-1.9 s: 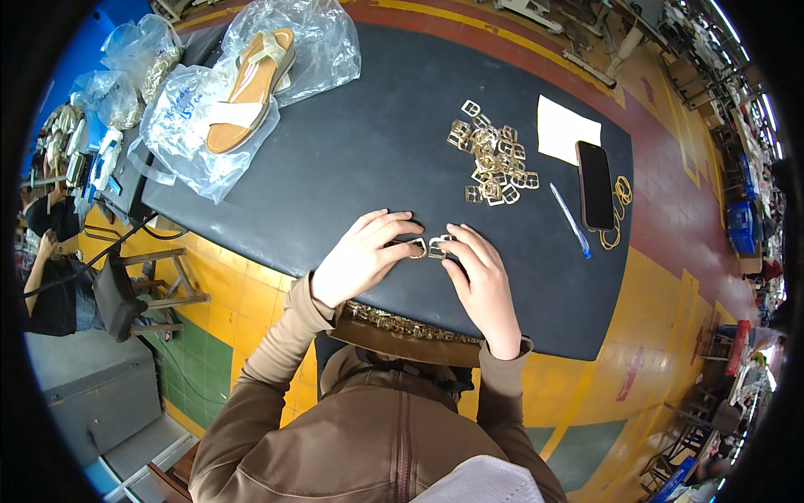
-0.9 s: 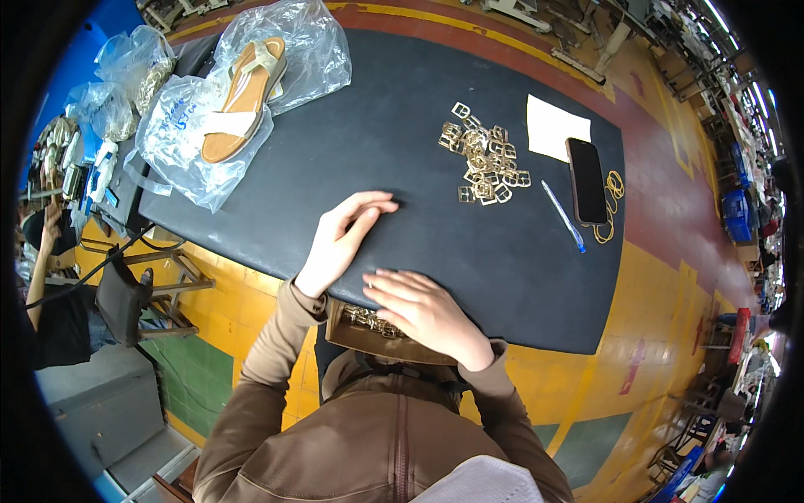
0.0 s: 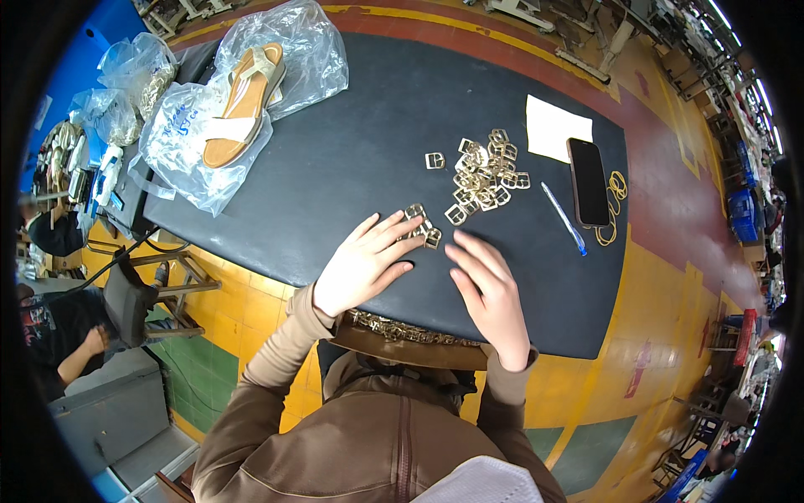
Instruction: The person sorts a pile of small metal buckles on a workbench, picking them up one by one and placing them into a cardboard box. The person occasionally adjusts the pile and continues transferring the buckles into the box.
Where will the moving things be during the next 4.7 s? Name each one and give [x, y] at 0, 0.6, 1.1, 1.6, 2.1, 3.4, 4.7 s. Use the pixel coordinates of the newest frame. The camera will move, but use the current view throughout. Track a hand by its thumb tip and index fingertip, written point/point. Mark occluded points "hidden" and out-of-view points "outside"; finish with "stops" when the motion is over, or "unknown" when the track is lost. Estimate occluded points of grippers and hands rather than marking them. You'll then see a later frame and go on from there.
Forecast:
gold metal buckle: [435, 161] [435, 161] [435, 161] [435, 161] hidden [398, 237] hidden
left hand: [406, 268]/[419, 240] [385, 243]/[396, 223] [374, 255]/[393, 238] [367, 226]/[382, 212] [445, 189]/[456, 158] [391, 245]/[412, 221] [448, 189]/[456, 157]
right hand: [454, 272]/[450, 247] [433, 299]/[430, 274] [405, 290]/[402, 258] [415, 319]/[405, 303] [378, 317]/[369, 296] [397, 334]/[387, 311] [379, 328]/[371, 298]

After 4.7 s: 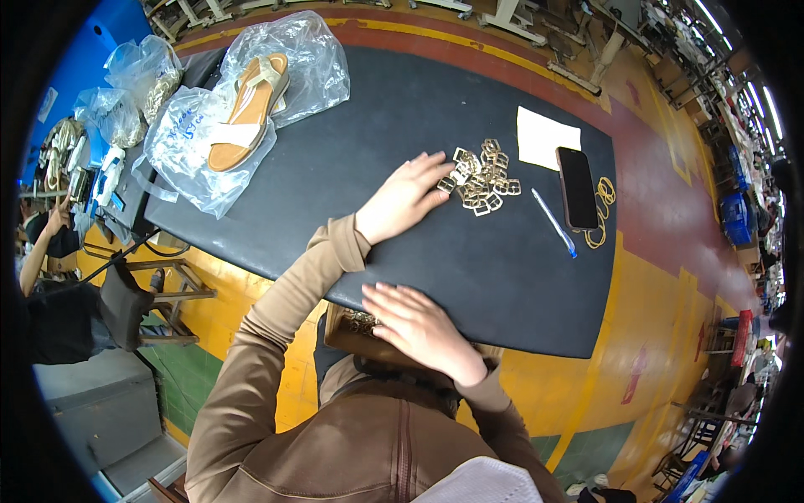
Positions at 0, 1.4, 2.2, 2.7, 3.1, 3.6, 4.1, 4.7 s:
gold metal buckle: hidden [464, 189] [464, 189] [464, 189] [464, 189] [464, 189] [450, 213] [433, 233]
left hand: [443, 196]/[450, 166] [410, 275]/[430, 255] [389, 259]/[398, 249] [373, 267]/[376, 247] [389, 280]/[396, 249] [381, 242]/[389, 210] [440, 236]/[449, 222] [421, 244]/[441, 220]
right hand: [377, 330]/[369, 301] [454, 270]/[454, 243] [421, 340]/[411, 329] [400, 281]/[394, 253] [426, 310]/[418, 288] [388, 341]/[379, 315] [468, 249]/[476, 218] [409, 332]/[407, 297]

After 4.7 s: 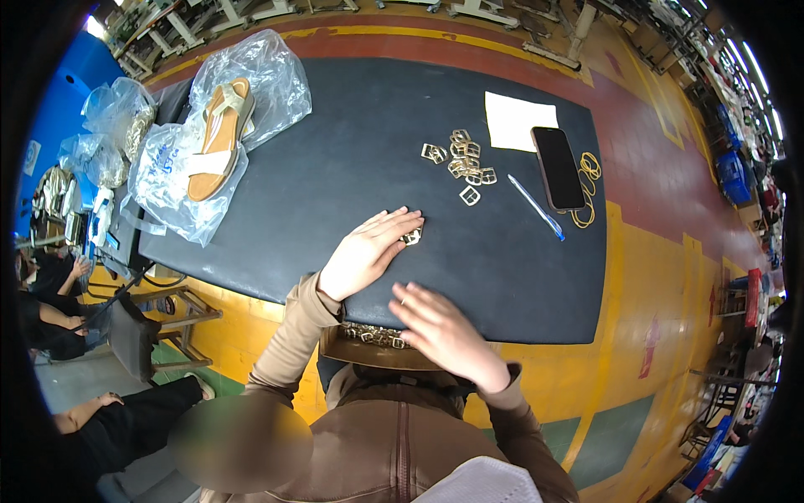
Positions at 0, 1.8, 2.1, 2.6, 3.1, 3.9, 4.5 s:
gold metal buckle: hidden hidden [470, 187] [470, 187] [470, 187] [434, 260] hidden
small bunch of gold buckles: hidden [463, 145] [463, 145] [463, 145] [463, 145] [463, 145] [458, 192]
left hand: [401, 246]/[419, 220] [465, 210]/[476, 182] [429, 252]/[446, 221] [385, 251]/[398, 211] [366, 208]/[372, 170] [421, 203]/[432, 173] [456, 218]/[470, 196]
right hand: [400, 336]/[394, 301] [414, 356]/[400, 338] [470, 265]/[466, 240] [404, 347]/[393, 323] [383, 302]/[375, 272] [420, 270]/[423, 236] [473, 296]/[470, 274]

